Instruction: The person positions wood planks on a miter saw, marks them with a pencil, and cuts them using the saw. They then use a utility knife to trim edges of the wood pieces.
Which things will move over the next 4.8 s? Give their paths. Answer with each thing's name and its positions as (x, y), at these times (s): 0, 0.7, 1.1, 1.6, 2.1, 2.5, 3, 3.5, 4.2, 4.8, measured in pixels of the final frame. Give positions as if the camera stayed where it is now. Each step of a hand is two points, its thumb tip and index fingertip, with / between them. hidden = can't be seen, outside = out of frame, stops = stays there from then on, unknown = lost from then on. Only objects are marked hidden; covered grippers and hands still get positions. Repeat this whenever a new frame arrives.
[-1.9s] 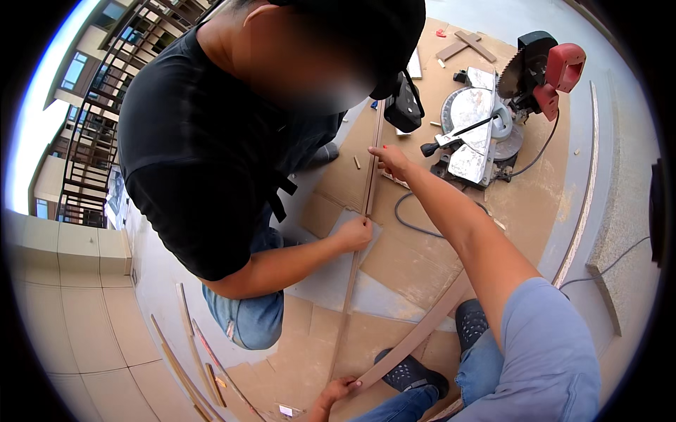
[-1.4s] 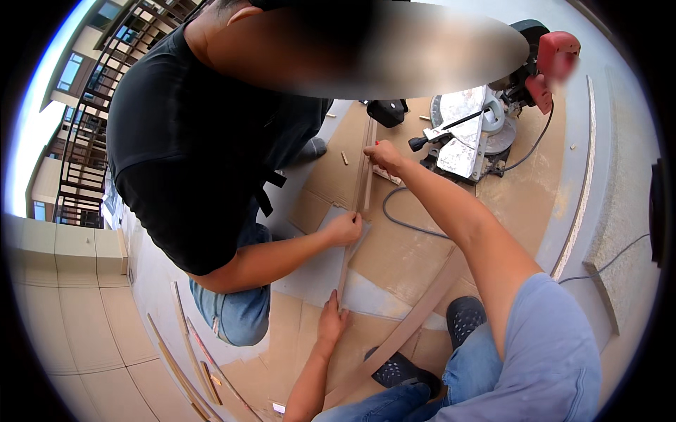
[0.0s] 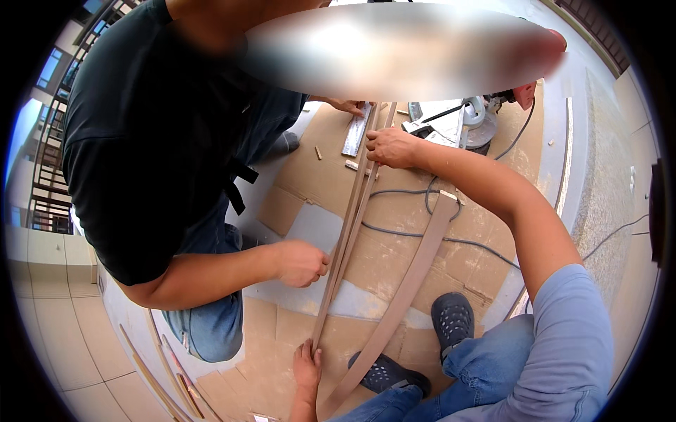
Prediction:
long thin brown trim strip: (327, 290) (331, 290) (332, 287) (331, 294) (318, 334) (319, 332) (317, 334) (319, 335) (320, 335) (325, 324)
short brown plank: (360, 209) (363, 206) (358, 207) (358, 211) (338, 256) (343, 251) (340, 253) (343, 250) (345, 249) (347, 259)
red pencil: hidden hidden hidden hidden hidden (371, 170) (370, 176) (365, 174) (366, 176) (396, 174)
left hand: (321, 351)/(309, 340) (335, 317)/(319, 296) (328, 319)/(322, 300) (330, 321)/(321, 322) (316, 356)/(306, 352) (320, 353)/(308, 348) (318, 356)/(307, 348) (320, 355)/(310, 351) (321, 355)/(312, 351) (328, 336)/(319, 334)
right hand: (381, 164)/(380, 160) (374, 159)/(375, 152) (369, 159)/(367, 152) (370, 176)/(365, 168) (348, 239)/(342, 234) (374, 180)/(365, 166) (369, 183)/(360, 174) (359, 177)/(361, 178) (357, 185)/(364, 175) (393, 173)/(389, 166)

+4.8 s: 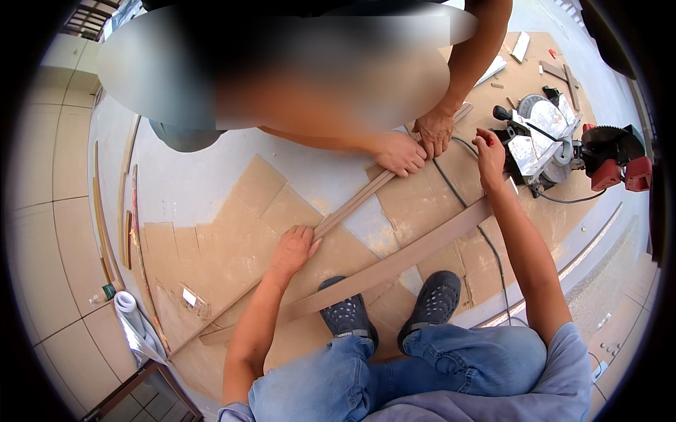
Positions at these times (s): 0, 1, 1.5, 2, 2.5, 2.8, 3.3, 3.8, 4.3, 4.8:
long wide brown plank: (386, 268) (386, 268) (386, 268) (386, 268) (369, 271) (359, 270) (358, 268) (358, 268) (359, 266) (363, 263)
long thin brown trim strip: (322, 227) (305, 241) (307, 242) (307, 240) (292, 253) (287, 257) (284, 258) (284, 257) (287, 252) (298, 240)
red pencil: (481, 140) (346, 279) (325, 243) (302, 218) (280, 194) stops
left hand: (318, 240)/(310, 233) (311, 247)/(301, 243) (309, 246)/(299, 235) (311, 245)/(305, 236) (294, 255)/(290, 245) (289, 258)/(281, 249) stops
right hand: (478, 138)/(477, 130) (328, 287)/(322, 280) (315, 249)/(311, 245) (315, 268)/(291, 258) (438, 250)/(418, 247) (442, 245)/(430, 236) (441, 236)/(430, 226) (437, 242)/(427, 233) (426, 248)/(417, 242) (424, 262)/(402, 243)

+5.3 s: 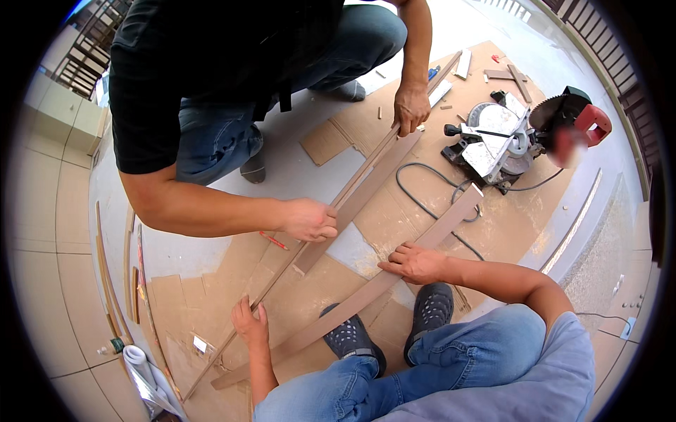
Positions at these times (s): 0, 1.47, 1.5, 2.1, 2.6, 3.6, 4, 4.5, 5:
long wide brown plank: (364, 295) (376, 337) (379, 336) (395, 336) (387, 340) (415, 306) (417, 275) (430, 299) (441, 323)
long thin brown trim strip: (303, 248) (446, 229) stops
left hand: (261, 306)/(248, 297) (332, 359)/(332, 367) (333, 360)/(333, 368) (336, 357)/(335, 369) (341, 351)/(339, 360) (367, 346)/(363, 343) (354, 351)/(346, 345) (394, 367)/(382, 360) (421, 343)/(413, 337)
right hand: (404, 274)/(383, 264) (393, 312)/(385, 294) (394, 307)/(386, 288) (387, 287)/(380, 271) (375, 294)/(367, 282) (488, 357)/(478, 352) (499, 335)/(493, 334) (516, 316)/(509, 316) (531, 326)/(525, 320)

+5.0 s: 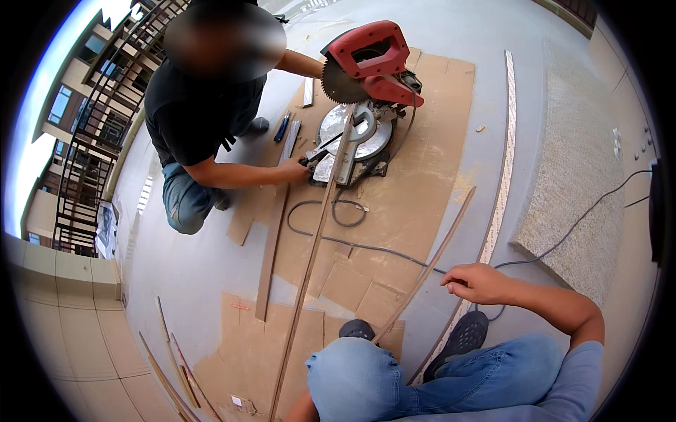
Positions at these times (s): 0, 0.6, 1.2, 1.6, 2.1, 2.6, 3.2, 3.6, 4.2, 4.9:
left hand: (372, 344)/(371, 341) (378, 347)/(380, 346) (380, 346)/(383, 348) (380, 345)/(369, 333) (375, 343)/(366, 330) (383, 346)/(376, 336) (386, 344)/(380, 331) stops
right hand: (452, 288)/(446, 285) (391, 323)/(387, 316) (417, 327)/(414, 322) (418, 335)/(417, 331) (420, 328)/(418, 322) (427, 324)/(427, 318) (428, 325)/(425, 319) (423, 326)/(423, 319) (419, 325)/(418, 318) (417, 324)/(416, 321)

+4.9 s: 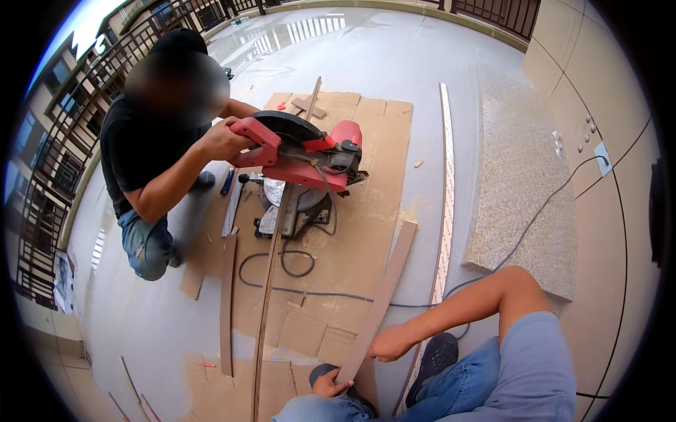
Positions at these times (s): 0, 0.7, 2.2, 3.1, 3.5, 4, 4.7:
long wide brown plank: (357, 353) (351, 351) (355, 359) (357, 360) (356, 360) (356, 361) (346, 367)
left hand: (353, 382)/(346, 371) (346, 381)/(340, 376) (353, 380)/(347, 373) (354, 381)/(347, 371) (353, 381)/(347, 371) (354, 380)/(348, 370) (338, 391)/(332, 386)
right hand: (382, 357)/(380, 355) (373, 360)/(372, 355) (383, 358)/(382, 352) (385, 355)/(383, 350) (384, 355)/(383, 350) (384, 356)/(383, 350) (397, 330)/(391, 324)

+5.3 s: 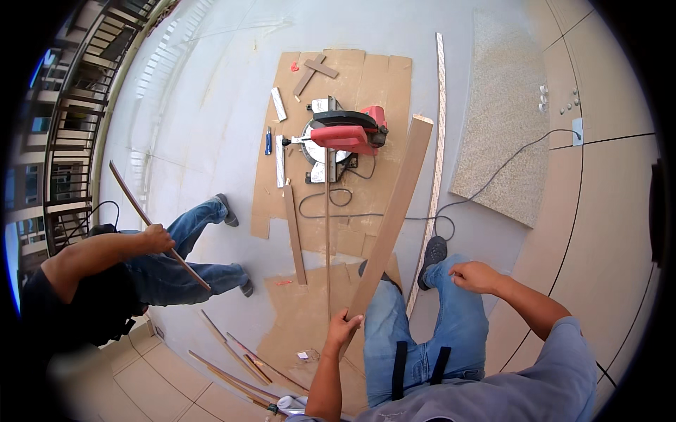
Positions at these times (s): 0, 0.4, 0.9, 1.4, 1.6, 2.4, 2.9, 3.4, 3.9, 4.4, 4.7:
long wide brown plank: (364, 290) (396, 303) (393, 350) (305, 320) (277, 312) (149, 279) (129, 216) (49, 157) (79, 62) (173, 61) (243, 66)
left hand: (362, 315)/(357, 314) (380, 351)/(368, 335) (447, 364)/(438, 346) (410, 354)/(403, 344) (342, 369)/(331, 356) (140, 305)/(151, 299) (113, 255)/(123, 252) (25, 156)/(29, 143) (75, 87)/(79, 84) (165, 61)/(170, 57) (237, 67)/(241, 61)
right hand: (454, 279)/(452, 274) (435, 373)/(429, 359) (486, 373)/(497, 348) (454, 349)/(476, 333) (425, 345)/(447, 334) (203, 358)/(217, 363) (175, 298)/(188, 303) (98, 193)/(102, 185) (167, 258)/(172, 262) (178, 220)/(182, 223) (250, 212)/(252, 214)

